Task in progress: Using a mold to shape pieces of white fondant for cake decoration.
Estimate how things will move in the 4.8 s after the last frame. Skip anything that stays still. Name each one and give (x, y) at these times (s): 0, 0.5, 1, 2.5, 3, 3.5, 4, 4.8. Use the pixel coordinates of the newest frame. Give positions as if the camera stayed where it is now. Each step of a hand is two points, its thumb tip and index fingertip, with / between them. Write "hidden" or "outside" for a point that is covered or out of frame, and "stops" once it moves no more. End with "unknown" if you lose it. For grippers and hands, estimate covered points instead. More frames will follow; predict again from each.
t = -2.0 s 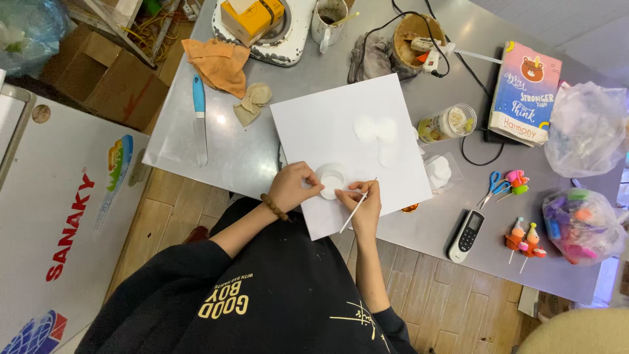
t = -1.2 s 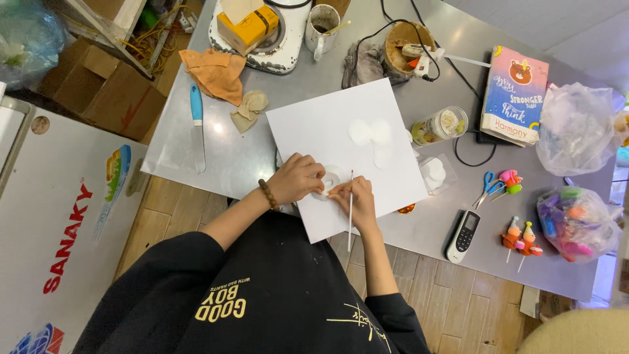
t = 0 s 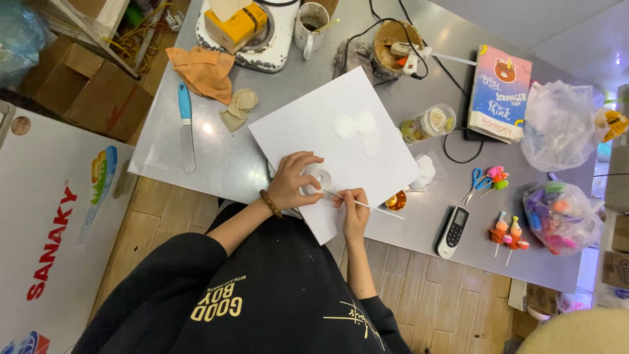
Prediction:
thin white paintbrush: (364, 205) (356, 203) (418, 218) (444, 194) (442, 247) (424, 227) (415, 231) (364, 207)
round flower mold with white petals: (316, 179) (314, 179) (318, 183) (320, 182) (328, 184) (332, 184) (325, 183) (323, 178)
right hand: (349, 191)/(340, 196) (339, 190)/(331, 196) (417, 200)/(407, 203) (435, 193)/(444, 194) (445, 235)/(441, 238) (431, 214)/(413, 215) (409, 209)/(409, 218) (340, 187)/(349, 196)

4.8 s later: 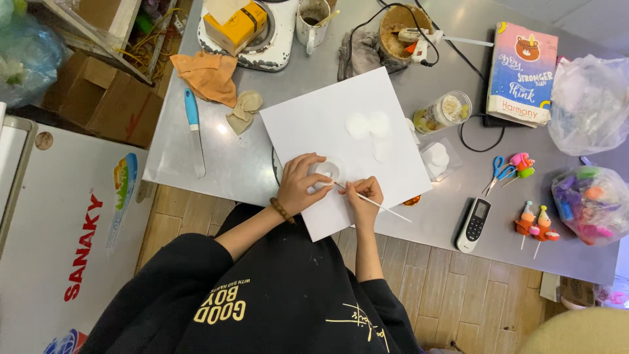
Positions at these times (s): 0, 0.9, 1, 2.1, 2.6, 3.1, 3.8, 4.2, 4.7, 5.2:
thin white paintbrush: (372, 202) (391, 137) (397, 140) (352, 195) (354, 191) (344, 195) (378, 201) (366, 202) (374, 206) (440, 225)
white fondant disc: hidden (391, 132) (383, 136) (334, 178) (334, 176) (331, 178) hidden hidden hidden hidden
left hand: (331, 185)/(329, 181) (309, 181)/(313, 169) (306, 178)/(311, 170) (324, 175)/(318, 176) (325, 175)/(319, 170) (330, 180)/(323, 176) (332, 184)/(328, 178) (331, 185)/(328, 178) (328, 184)/(326, 178) (334, 182)/(330, 178)
right hand: (347, 183)/(357, 191) (385, 129)/(401, 125) (389, 129)/(402, 129) (334, 183)/(350, 169) (334, 181)/(349, 170) (328, 187)/(331, 184) (359, 187)/(359, 184) (344, 191)/(343, 188) (355, 191)/(352, 188) (433, 207)/(432, 206)

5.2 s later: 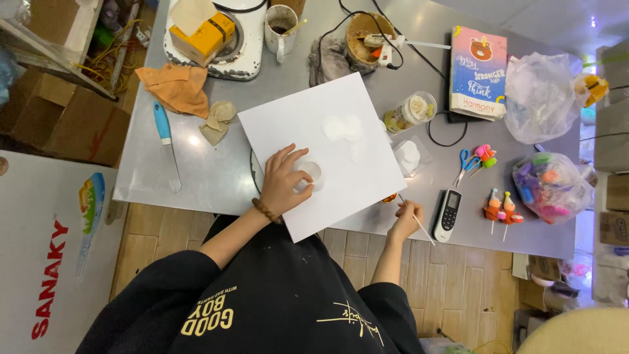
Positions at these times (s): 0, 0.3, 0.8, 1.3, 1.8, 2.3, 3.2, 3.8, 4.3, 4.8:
thin white paintbrush: (417, 219) (408, 208) (356, 209) (352, 205) (357, 155) (368, 157) (343, 181) (333, 183) (332, 184) (328, 199)
white fondant disc: hidden hidden hidden (357, 151) (357, 153) (368, 154) (313, 180) (308, 177) (306, 178) (303, 182)
left hand: (312, 185)/(308, 181) (312, 190)/(309, 179) (312, 185)/(308, 179) (311, 184)/(307, 179) (284, 170)/(289, 157) (282, 166)/(288, 159) (305, 179)/(301, 178) (300, 177)/(295, 177) (300, 180)/(295, 170) (305, 184)/(295, 182)
right hand: (409, 203)/(408, 202) (393, 200)/(394, 198) (335, 194)/(334, 191) (328, 190)/(326, 187) (351, 151)/(367, 148) (366, 158)/(387, 152) (330, 175)/(343, 173) (313, 178)/(338, 176) (310, 178)/(335, 178) (306, 184)/(325, 193)

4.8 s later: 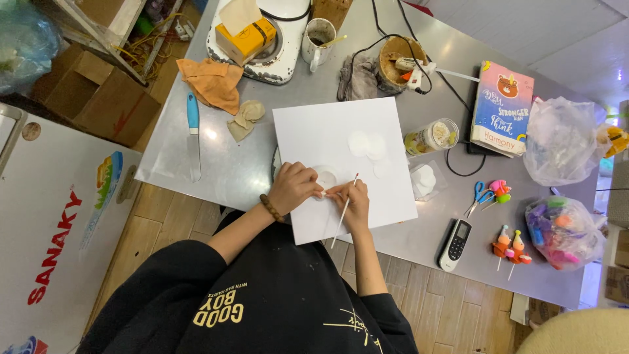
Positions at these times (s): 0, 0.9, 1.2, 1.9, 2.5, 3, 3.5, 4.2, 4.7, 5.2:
thin white paintbrush: (345, 210) (359, 207) (354, 207) (446, 253) (415, 229) (440, 251) (365, 202) (390, 208) (400, 184) (355, 208)
white fondant disc: hidden (382, 166) (382, 166) (382, 166) (382, 166) (382, 166) (382, 166) (382, 166) (386, 169) (324, 191)
left hand: (325, 192)/(316, 189) (325, 194)/(321, 189) (325, 193)/(321, 189) (325, 200)/(320, 189) (312, 184)/(313, 178) (324, 198)/(320, 191) (323, 196)/(320, 190) (318, 203)/(317, 183) (306, 178)/(314, 160) (317, 189)/(309, 188)
right hand: (326, 192)/(343, 204) (334, 191)/(335, 198) (330, 191)/(331, 198) (455, 236)/(438, 235) (403, 214)/(401, 217) (443, 231)/(432, 233) (355, 189)/(343, 196) (387, 185)/(378, 179) (389, 172)/(407, 174) (327, 198)/(352, 190)

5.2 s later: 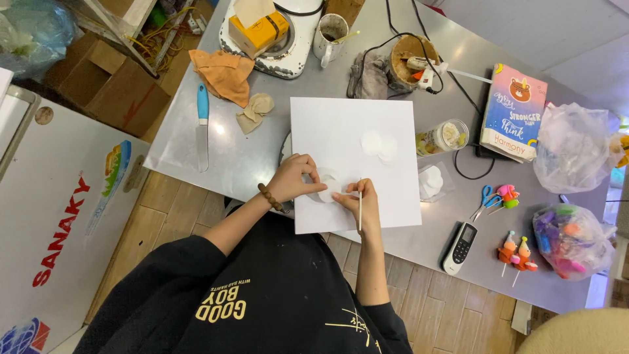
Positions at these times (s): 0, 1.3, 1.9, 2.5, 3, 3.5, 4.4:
thin white paintbrush: (361, 207) (342, 216) (348, 210) (353, 210) (437, 240) (433, 231) (452, 264)
left hand: (324, 187)/(315, 185) (326, 190)/(316, 187) (322, 192)/(317, 190) (326, 198)/(320, 191) (325, 193)/(320, 188) (331, 197)/(322, 190) (377, 157)/(383, 147)
right hand: (333, 196)/(359, 190) (327, 197)/(339, 206) (326, 193)/(337, 197) (325, 196)/(340, 196) (427, 218)/(420, 218) (419, 211)/(409, 221) (463, 231)/(445, 226)

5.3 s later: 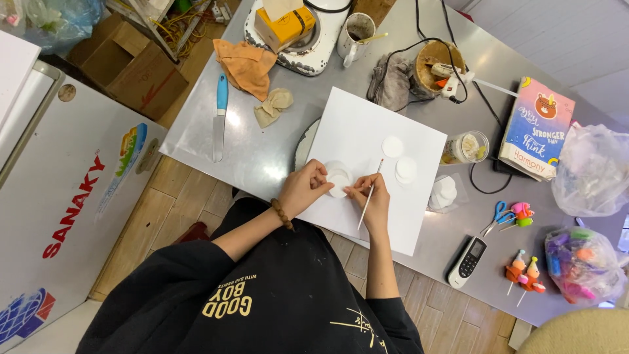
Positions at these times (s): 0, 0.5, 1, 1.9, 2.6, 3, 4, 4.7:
thin white paintbrush: (371, 194) (369, 193) (367, 190) (353, 184) (374, 197) (367, 199) (353, 190) (418, 232)
square white board: (369, 169) (369, 169) (369, 169) (364, 181) (357, 183) stops
round flower mold with white petals: (336, 177) (336, 177) (336, 177) (334, 163) (331, 159) (330, 160) (327, 159) (336, 167)
white fondant disc: (338, 185) (338, 184) (337, 181) (335, 171) hidden hidden hidden hidden
left hand: (329, 188)/(324, 177) (328, 189)/(323, 179) (327, 186)/(324, 181) (337, 174)/(325, 175) (335, 172)/(331, 170) (333, 172)/(330, 168) (335, 174)/(327, 167) (334, 180)/(349, 159)
right hand: (344, 188)/(364, 187) (345, 185)/(363, 186) (343, 182)/(360, 185) (334, 177)/(348, 188) (359, 180)/(357, 175) (350, 181)/(347, 180) (333, 174)/(332, 173) (426, 207)/(417, 202)

